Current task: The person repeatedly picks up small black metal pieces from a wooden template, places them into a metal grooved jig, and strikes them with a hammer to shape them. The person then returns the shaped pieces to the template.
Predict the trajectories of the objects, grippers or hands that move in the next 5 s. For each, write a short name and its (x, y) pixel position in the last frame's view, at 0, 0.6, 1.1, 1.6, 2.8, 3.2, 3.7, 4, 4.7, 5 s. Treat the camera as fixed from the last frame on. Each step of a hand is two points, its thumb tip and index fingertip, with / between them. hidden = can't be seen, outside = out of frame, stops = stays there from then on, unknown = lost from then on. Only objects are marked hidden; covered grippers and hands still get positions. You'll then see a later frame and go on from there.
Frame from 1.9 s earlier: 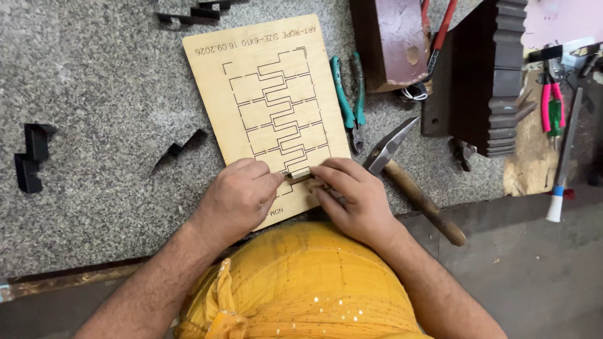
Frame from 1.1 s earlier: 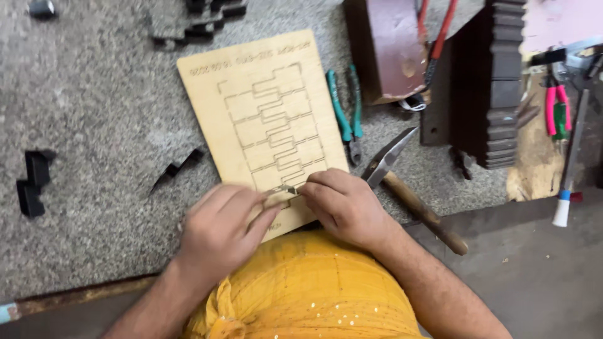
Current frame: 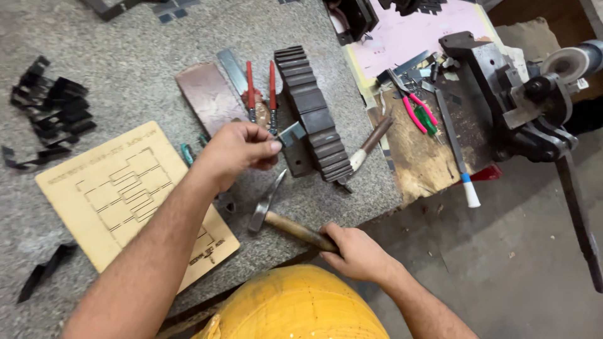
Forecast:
wooden-handled hammer: (286, 226) (365, 168) (337, 131) (330, 134) (283, 228) (261, 222) (270, 221) stops
bent black metal strip: (291, 134) (311, 125) (297, 126) (296, 126) (152, 226) (129, 271) (149, 259) (143, 255) (149, 257) (143, 258)
left hand: (279, 146)/(275, 147) (295, 130)/(292, 134) (294, 129)/(291, 133) (294, 129)/(291, 133) (151, 245)/(144, 236) (109, 275)/(105, 266) (134, 261)/(130, 251) (126, 267)/(125, 261) (129, 269)/(130, 267) (131, 268)/(129, 268)
right hand: (324, 257)/(325, 237) (375, 204)/(383, 166) (361, 164)/(348, 124) (361, 172)/(346, 131) (318, 255)/(302, 228) (271, 246)/(266, 228) (201, 275)/(195, 263) (187, 264)/(181, 253) (175, 255)/(169, 243) (160, 259)/(146, 249)

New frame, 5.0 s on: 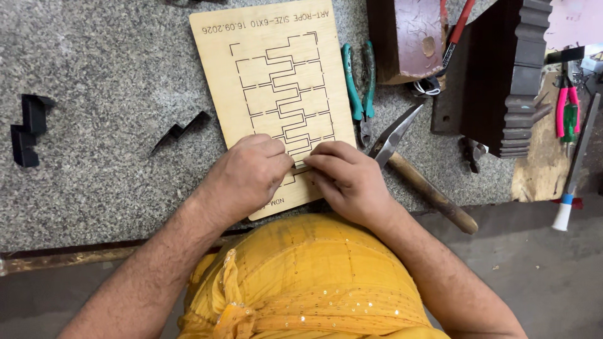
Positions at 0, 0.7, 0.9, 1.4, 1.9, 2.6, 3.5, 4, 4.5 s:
bent black metal strip: (300, 167) (288, 166) (288, 165) (283, 168) (288, 166) (284, 168) (287, 169) (287, 177) (197, 159)
left hand: (284, 172)/(283, 171) (272, 175)/(275, 163) (272, 175)/(276, 169) (258, 178)/(270, 155) (271, 173)/(279, 164) (261, 182)/(272, 147) (271, 178)/(277, 172) (267, 188)/(274, 186) (69, 184)/(64, 190)
right hand: (315, 174)/(310, 160) (314, 174)/(302, 163) (315, 174)/(302, 163) (313, 173)/(301, 164) (316, 173)/(301, 162) (316, 175)/(303, 163) (311, 180)/(299, 169) (308, 179)/(302, 169) (337, 171)/(336, 151)

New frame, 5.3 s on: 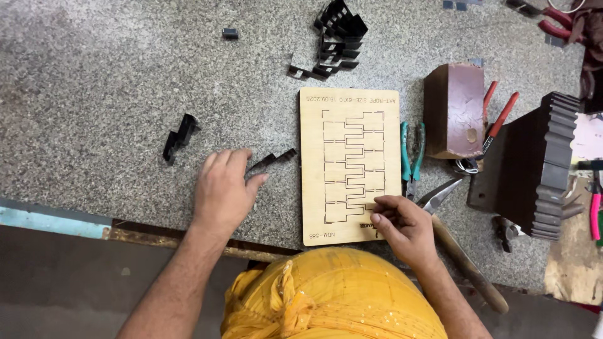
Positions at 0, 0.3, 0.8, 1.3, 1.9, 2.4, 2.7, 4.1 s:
bent black metal strip: (270, 161) (269, 160) (328, 200) (363, 200) (362, 197) (364, 199) (366, 202) hidden
left hand: (263, 179)/(247, 155) (254, 177)/(253, 158) (305, 201)/(304, 196) (343, 199)/(349, 194) (338, 196)/(347, 194) (347, 196)/(352, 189) (350, 210)/(356, 192) (300, 211)/(306, 200)
right hand: (375, 217)/(378, 202) (374, 215)/(377, 201) (377, 210)/(378, 197) (382, 218)/(383, 200) (381, 214)/(383, 198) (410, 220)/(414, 203) (503, 192)/(515, 177) outside

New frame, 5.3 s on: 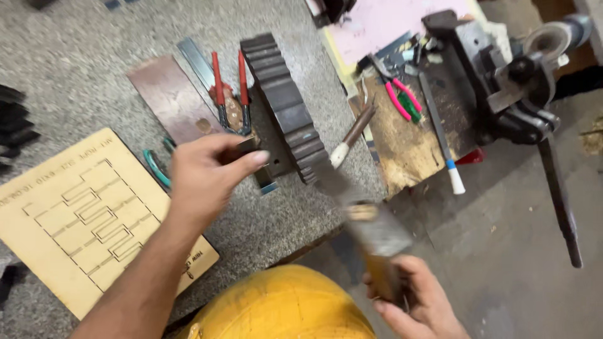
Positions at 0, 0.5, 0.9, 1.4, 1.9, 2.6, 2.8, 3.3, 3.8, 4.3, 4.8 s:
wooden-handled hammer: (377, 250) (397, 218) (374, 218) (365, 217) (371, 218) (367, 246) (301, 248) (257, 240) (246, 243) stops
bent black metal strip: (257, 165) (306, 149) (312, 150) (312, 151) (311, 148) (268, 164) (175, 224) (118, 292) (120, 291) (125, 288) (129, 284)
left hand: (258, 159)/(253, 154) (307, 139)/(303, 137) (312, 141)/(305, 133) (312, 142)/(305, 135) (312, 142)/(305, 137) (267, 156)/(259, 134) (162, 222)/(148, 217) (115, 305)/(100, 288) (113, 302)/(115, 295) (108, 302)/(118, 295) (113, 298)/(122, 290)
right hand: (383, 306)/(385, 267) (390, 298)/(411, 250) (380, 296)/(402, 255) (378, 295)/(398, 260) (379, 297)/(399, 260) (380, 301)/(404, 269) (349, 290)/(343, 267) (296, 270)/(291, 242) (212, 297)/(208, 283) (214, 286)/(210, 272) (215, 281)/(213, 269)

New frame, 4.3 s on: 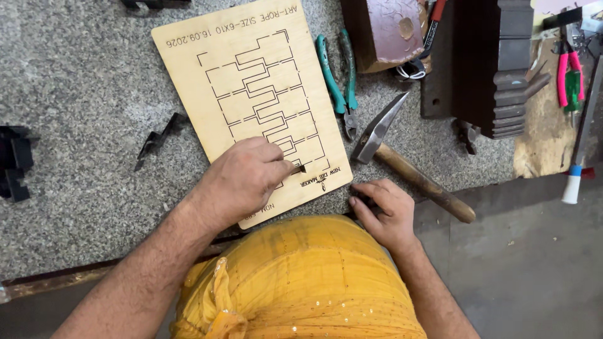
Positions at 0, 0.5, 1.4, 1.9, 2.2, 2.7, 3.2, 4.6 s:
wooden-handled hammer: (405, 169) (405, 169) (405, 169) (405, 169) (405, 169) (405, 166) (451, 219) (506, 199)
bent black metal strip: (297, 169) (299, 166) (288, 168) (289, 170) (311, 183) (389, 166) (457, 110) (486, 120)
left hand: (279, 176)/(289, 172) (282, 174)/(291, 169) (266, 183)/(274, 157) (267, 180)/(273, 171) (292, 203)/(294, 181) (384, 192)/(388, 163) (456, 135)/(455, 100) (485, 143)/(486, 120)
right hand: (352, 198)/(355, 185) (353, 194)/(357, 183) (305, 170)/(306, 163) (304, 172)/(306, 165) (331, 181)/(331, 169) (433, 188)/(460, 168) (476, 274)/(479, 256) (502, 270)/(538, 244)

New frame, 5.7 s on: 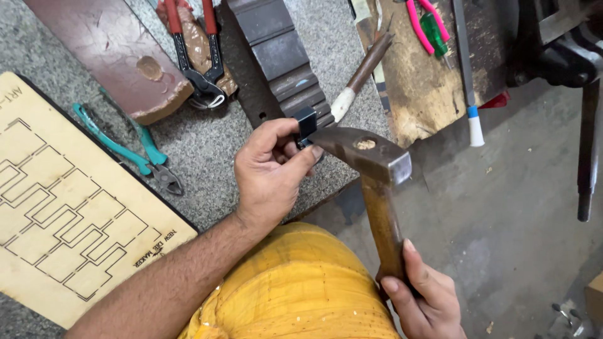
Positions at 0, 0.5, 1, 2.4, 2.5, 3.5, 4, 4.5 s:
wooden-handled hammer: (377, 196) (377, 220) (255, 200) (257, 199) (257, 199) (257, 199) (257, 199) (262, 194)
bent black metal strip: (305, 126) (251, 149) (115, 270) (61, 274) (56, 276) (56, 282) (77, 269) (161, 199)
left hand: (316, 150)/(305, 128) (258, 179)/(242, 143) (89, 290)/(93, 260) (22, 301)/(27, 290) (19, 299)/(25, 290) (34, 295)/(32, 292) (89, 296)/(80, 268) (180, 228)/(158, 188)
right hand: (388, 281)/(408, 244) (390, 290)/(419, 261) (296, 245)/(297, 220) (101, 267)/(85, 248) (92, 271)/(72, 254) (91, 276)/(67, 273) (108, 282)/(115, 266) (305, 245)/(320, 229)

